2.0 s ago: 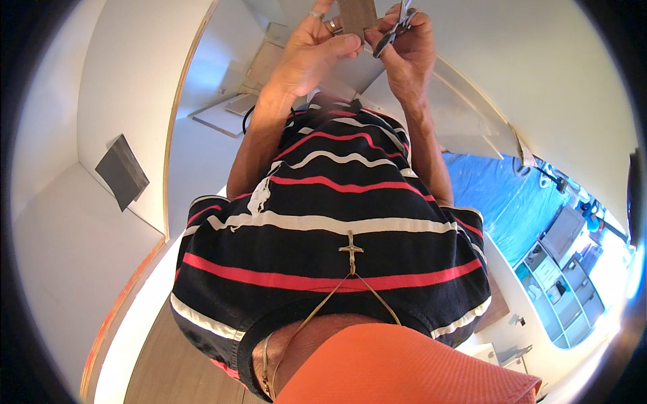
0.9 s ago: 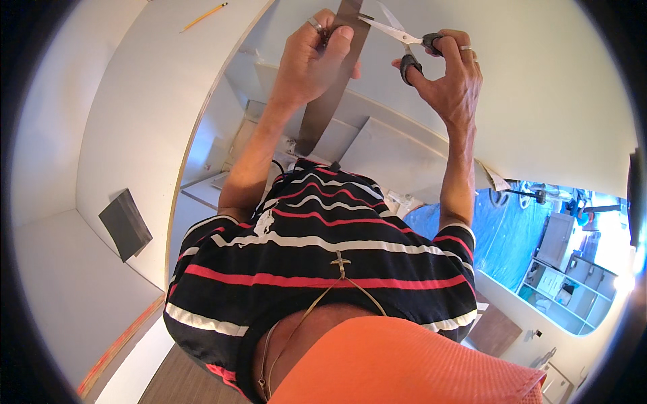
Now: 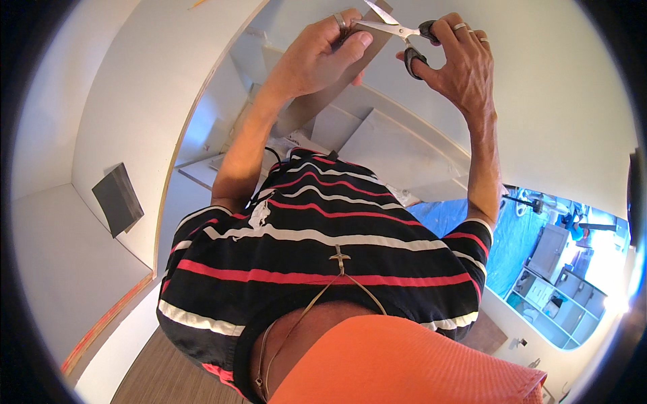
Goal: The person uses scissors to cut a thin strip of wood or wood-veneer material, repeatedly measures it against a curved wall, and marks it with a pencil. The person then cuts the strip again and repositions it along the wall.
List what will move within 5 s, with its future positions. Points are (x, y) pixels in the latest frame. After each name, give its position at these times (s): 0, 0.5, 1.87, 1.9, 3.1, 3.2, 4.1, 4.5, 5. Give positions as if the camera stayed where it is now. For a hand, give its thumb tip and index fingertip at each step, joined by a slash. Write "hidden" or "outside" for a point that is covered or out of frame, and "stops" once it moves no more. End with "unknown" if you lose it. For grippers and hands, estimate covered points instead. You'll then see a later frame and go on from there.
brown wood veneer strip: (321, 97) (310, 96) (343, 31) (342, 30) (380, 68) (381, 69) (363, 68) (326, 63) (209, 88)
black-handled scissors: (410, 35) (404, 36) (401, 17) (405, 20) (415, 83) (417, 84) (391, 85) (382, 53) hidden
left hand: (369, 38)/(366, 46) (355, 45)/(365, 40) (339, 37)/(331, 47) (337, 35)/(330, 45) (377, 61)/(360, 68) (381, 63)/(364, 69) (357, 68)/(348, 76) (314, 51)/(322, 69) (176, 43)/(176, 63)
right hand: (401, 55)/(431, 38) (398, 58)/(424, 38) (377, 23)/(382, 17) (380, 28)/(383, 21) (405, 109)/(416, 86) (407, 110)/(419, 88) (406, 111)/(385, 110) (371, 64)/(377, 69) (220, 26)/(227, 19)

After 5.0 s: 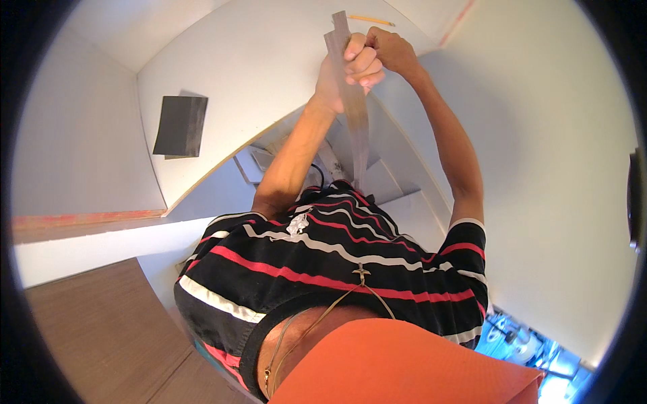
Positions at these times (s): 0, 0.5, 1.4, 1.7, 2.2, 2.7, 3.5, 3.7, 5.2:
brown wood veneer strip: (353, 99) (380, 60) (548, 23) (544, 1) outside hidden hidden hidden (457, 2)
left hand: (352, 43)/(342, 58) outside/(377, 13) unknown
right hand: (365, 50)/(371, 48) (392, 60)/(398, 48) unknown

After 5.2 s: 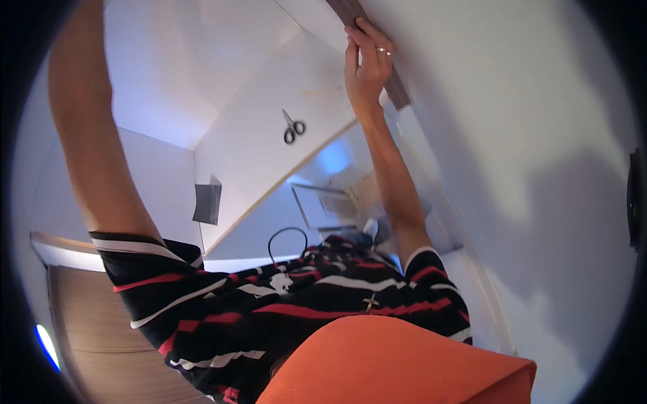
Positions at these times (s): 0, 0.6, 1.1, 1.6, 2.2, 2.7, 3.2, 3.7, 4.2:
brown wood veneer strip: (349, 12) (392, 95) (392, 100) (389, 90) (390, 82) (390, 82) (391, 90) (392, 97) (392, 98)
yellow pencil: (321, 91) (321, 91) (321, 91) (321, 91) (321, 91) (321, 91) (321, 91) (304, 90) (356, 167)
right hand: (351, 41)/(348, 31) (398, 100)/(402, 89) (399, 95)/(403, 87) (400, 89)/(407, 83) (399, 88)/(405, 81) (394, 91)/(399, 83) (437, 290)/(447, 271) (311, 84)/(312, 80) (364, 148)/(357, 136)

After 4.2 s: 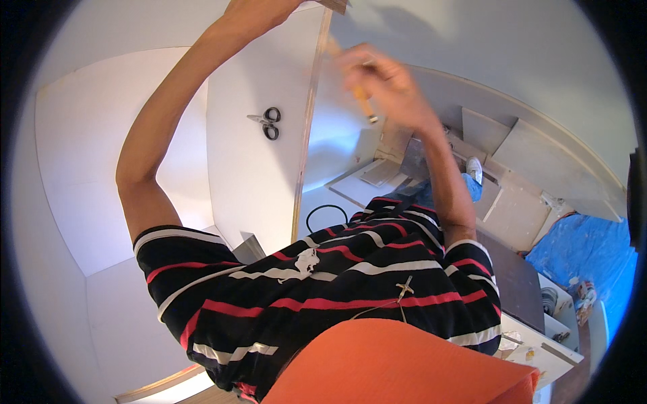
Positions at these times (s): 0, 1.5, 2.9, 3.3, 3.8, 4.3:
brown wood veneer strip: (334, 5) outside outside outside outside outside
yellow pencil: (361, 96) (376, 17) (374, 17) (375, 17) (378, 34) (369, 36)
right hand: (350, 65)/(332, 62) outside/(355, 11) outside/(357, 12) outside/(358, 13) (354, 10)/(354, 9) (340, 15)/(346, 13)

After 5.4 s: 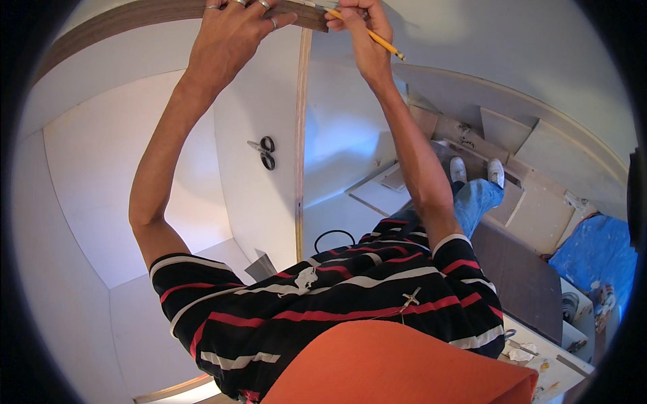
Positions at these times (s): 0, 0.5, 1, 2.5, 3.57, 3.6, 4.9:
brown wood veneer strip: (177, 9) (173, 9) (192, 8) (189, 6) (318, 12) (320, 12) (476, 266)
yellow pencil: (372, 35) (363, 27) (357, 27) (355, 26) (378, 16) (382, 17) (603, 274)
left hand: (270, 23)/(289, 15) (271, 22)/(289, 14) (268, 23)/(287, 16) (270, 22)/(289, 16) (276, 25)/(297, 13) (277, 26)/(299, 13) (562, 251)/(574, 235)
right hand: (347, 9)/(345, 16) (335, 4)/(333, 16) (329, 7)/(327, 18) (329, 6)/(326, 15) (340, 17)/(336, 24) (344, 18)/(341, 24) (597, 246)/(596, 244)

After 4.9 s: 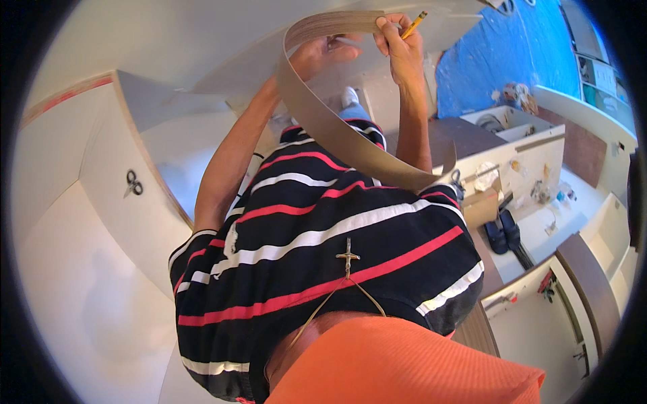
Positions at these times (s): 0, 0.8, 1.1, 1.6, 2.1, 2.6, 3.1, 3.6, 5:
brown wood veneer strip: (318, 126) (365, 135) (377, 115) (364, 105) (355, 104) (348, 101) (338, 104) (332, 106) (231, 235)
yellow pencil: (412, 26) (491, 67) (467, 58) (443, 48) (442, 48) (430, 42) (417, 38) (409, 34) hidden
left hand: (348, 46)/(357, 37) (379, 42)/(384, 41) (375, 36)/(377, 18) (364, 24)/(368, 19) (350, 9)/(356, 17) (337, 4)/(352, 17) (324, 4)/(342, 15) (310, 5)/(331, 17) (129, 176)/(148, 149)
right hand: (381, 21)/(382, 23) (492, 44)/(463, 35) (449, 33)/(446, 30) (416, 27)/(420, 24) (406, 25)/(414, 30) (394, 18)/(403, 27) (379, 15)/(388, 22) (367, 13)/(376, 20) (138, 180)/(127, 168)

